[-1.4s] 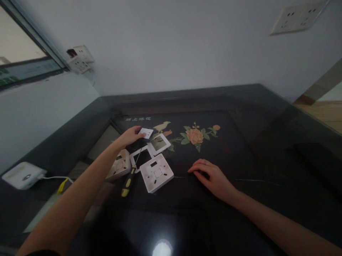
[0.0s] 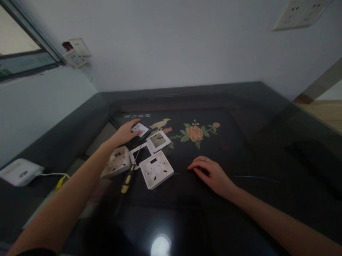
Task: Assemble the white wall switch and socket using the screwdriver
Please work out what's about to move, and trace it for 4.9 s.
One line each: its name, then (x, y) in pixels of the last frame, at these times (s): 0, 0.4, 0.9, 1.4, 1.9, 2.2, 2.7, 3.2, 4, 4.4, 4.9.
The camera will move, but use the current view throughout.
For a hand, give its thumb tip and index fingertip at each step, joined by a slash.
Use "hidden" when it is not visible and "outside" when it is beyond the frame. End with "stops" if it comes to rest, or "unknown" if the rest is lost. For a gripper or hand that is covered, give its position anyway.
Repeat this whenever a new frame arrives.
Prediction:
socket module with white face: (141, 130) (144, 132) (143, 132) (142, 132) (142, 132) (142, 132) (142, 132) (142, 132) (142, 132) (142, 130) (153, 129)
white square mounting box: (117, 162) (117, 162) (117, 162) (117, 162) (117, 162) (117, 162) (117, 162) (117, 162) (117, 163) (119, 163) (133, 163)
white square mounting box: (157, 170) (157, 170) (157, 170) (157, 170) (157, 170) (157, 170) (157, 170) (157, 170) (157, 170) (160, 170) (177, 173)
white square cover frame: (158, 141) (158, 141) (158, 141) (158, 141) (158, 141) (158, 141) (158, 141) (158, 141) (158, 141) (162, 138) (171, 137)
white square cover frame: (141, 155) (141, 155) (141, 155) (141, 155) (141, 155) (141, 155) (141, 155) (141, 155) (141, 155) (142, 154) (156, 152)
yellow and black screwdriver: (129, 177) (129, 177) (129, 177) (129, 177) (129, 177) (129, 177) (129, 177) (129, 177) (129, 177) (129, 177) (142, 179)
left hand: (142, 131)/(141, 121) (144, 130)/(145, 126) (143, 130)/(145, 126) (192, 210)/(202, 211) (196, 214)/(202, 222) (196, 213)/(201, 221) (205, 220)/(203, 217) (204, 222)/(204, 218) (121, 149)/(126, 140) (126, 151)/(129, 140) (136, 150)/(139, 141)
right hand: (195, 168)/(189, 170) (195, 167)/(189, 170) (195, 168)/(189, 171) (195, 168)/(188, 170) (194, 171)/(186, 173) (193, 177)/(185, 179) (191, 174)/(185, 178) (191, 174)/(184, 177) (140, 149)/(135, 138) (141, 147)/(140, 138) (157, 147)/(156, 140)

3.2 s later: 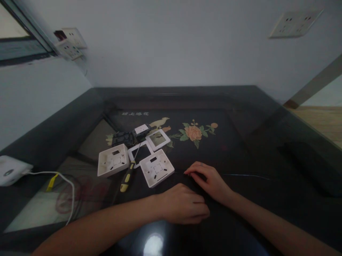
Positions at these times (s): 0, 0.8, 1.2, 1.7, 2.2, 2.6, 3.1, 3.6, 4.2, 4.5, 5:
socket module with white face: (142, 131) (142, 131) (142, 129) (153, 127) (152, 127) (150, 128) (182, 132) (204, 137) (210, 138) stops
dark switch module with white rockers: (123, 139) (123, 139) (124, 140) (137, 141) (152, 139) (150, 138) (169, 138) (184, 139) (182, 140) stops
white square mounting box: (113, 160) (115, 161) (117, 161) (132, 161) (150, 161) (153, 160) (166, 159) (182, 161) stops
white square mounting box: (157, 168) (157, 168) (160, 169) (177, 172) (189, 176) (189, 174) (195, 178) (207, 192) (207, 192) (207, 192) (208, 194)
white square cover frame: (158, 139) (158, 139) (162, 137) (170, 136) (172, 142) (173, 146) (188, 149) (206, 154) (209, 156) stops
white square cover frame: (141, 154) (141, 154) (140, 153) (155, 151) (170, 154) (171, 152) (185, 151) (204, 157) stops
yellow and black screwdriver: (128, 176) (128, 176) (128, 176) (142, 178) (157, 191) (162, 189) (172, 186) stops
left hand: (203, 219)/(203, 215) (119, 147)/(124, 138) (125, 149)/(127, 138) (135, 148)/(138, 139) (148, 145)/(152, 140) (149, 142)/(150, 139) (159, 145)/(165, 141) (173, 146)/(180, 143) (157, 150)/(161, 147) (164, 164)/(169, 158) (175, 175)/(174, 152)
right hand: (191, 172)/(184, 175) (140, 147)/(135, 136) (140, 145)/(139, 136) (156, 146)/(156, 139) (160, 137)/(160, 129) (147, 129)/(148, 123) (178, 134)/(178, 127) (200, 141)/(200, 133) (205, 143)/(206, 133) (213, 170)/(205, 158) (207, 219)/(192, 183)

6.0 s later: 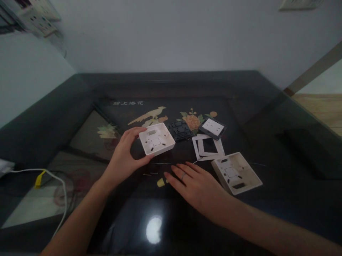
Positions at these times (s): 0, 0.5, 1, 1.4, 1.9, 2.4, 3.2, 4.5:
dark switch module with white rockers: (180, 130) (180, 130) (180, 130) (180, 130) (180, 130) (184, 133) (181, 167) (195, 178)
white square mounting box: (157, 139) (169, 154) (190, 176) (191, 178) (194, 184) stops
yellow and black screwdriver: (165, 181) (221, 188) (249, 152) (245, 152) (244, 152) (248, 155) stops
white rectangular rocker cover: hidden hidden hidden hidden hidden hidden (186, 172) (202, 182)
left hand: (152, 152)/(147, 130) (162, 169)/(163, 145) (178, 199)/(184, 162) (176, 200)/(185, 160) (178, 179)/(181, 152) (182, 139)/(184, 124) (183, 188)/(188, 168) (191, 201)/(183, 149)
right hand: (176, 184)/(165, 175) (226, 177)/(214, 177) (253, 152)/(244, 154) (250, 154)/(239, 155) (252, 159)/(239, 158) (252, 155)/(240, 153) (218, 174)/(207, 164) (209, 175)/(210, 186)

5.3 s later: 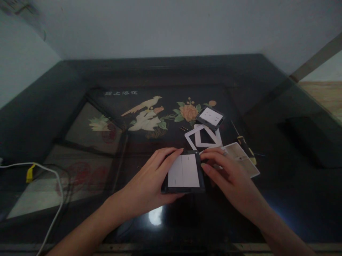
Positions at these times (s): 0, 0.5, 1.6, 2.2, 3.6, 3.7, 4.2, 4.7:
yellow and black screwdriver: (245, 146) (245, 146) (241, 142) (242, 143) (256, 166) (258, 168) (232, 162) (229, 163)
left hand: (178, 192)/(184, 150) (177, 191)/(185, 152) (181, 192)/(192, 158) (185, 187)/(189, 158) (186, 183)/(188, 156) stops
right hand: (203, 165)/(198, 163) (203, 166)/(195, 157) (241, 146)/(242, 135) (247, 152)/(243, 137) (254, 166)/(261, 160) (254, 167)/(262, 160) (242, 165)/(232, 156) (236, 164)/(225, 157)

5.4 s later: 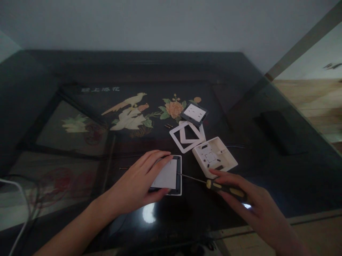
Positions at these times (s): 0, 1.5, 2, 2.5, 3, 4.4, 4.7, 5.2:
yellow and black screwdriver: (222, 187) (226, 182) (216, 172) stops
left hand: (164, 184)/(175, 158) (169, 183)/(173, 157) (169, 180)/(171, 155) (171, 183)/(175, 157) (171, 183)/(175, 156) stops
right hand: (221, 192)/(214, 183) (245, 157)/(233, 155) (214, 177)/(207, 165) (222, 170)/(209, 168) (213, 174)/(206, 167) (221, 173)/(208, 169) (216, 171)/(206, 166) (220, 171)/(208, 167)

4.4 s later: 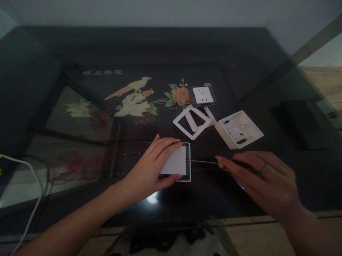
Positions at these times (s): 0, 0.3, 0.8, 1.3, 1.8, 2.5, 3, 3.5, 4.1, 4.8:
yellow and black screwdriver: (221, 164) (221, 163) (222, 163) (217, 166) (212, 170) (217, 161) (228, 156) (234, 142) (231, 147) (237, 156)
white rectangular rocker cover: (180, 161) (180, 161) (180, 161) (180, 161) (170, 128) (171, 127) (174, 125) (173, 121) stops
left hand: (177, 172)/(183, 145) (178, 172)/(184, 145) (178, 173)/(184, 145) (178, 174)/(183, 144) (179, 176)/(183, 147) (172, 134)/(175, 121) (164, 127)/(171, 115) (174, 129)/(175, 113) (162, 116)/(176, 116) (171, 176)/(172, 138)
right hand: (230, 165)/(217, 161) (224, 163)/(215, 157) (229, 163)/(217, 158) (219, 168)/(210, 161) (214, 171)/(205, 167) (223, 164)/(211, 154) (228, 163)/(229, 154) (230, 145)/(231, 139) (231, 153)/(233, 148) (233, 156)/(252, 150)

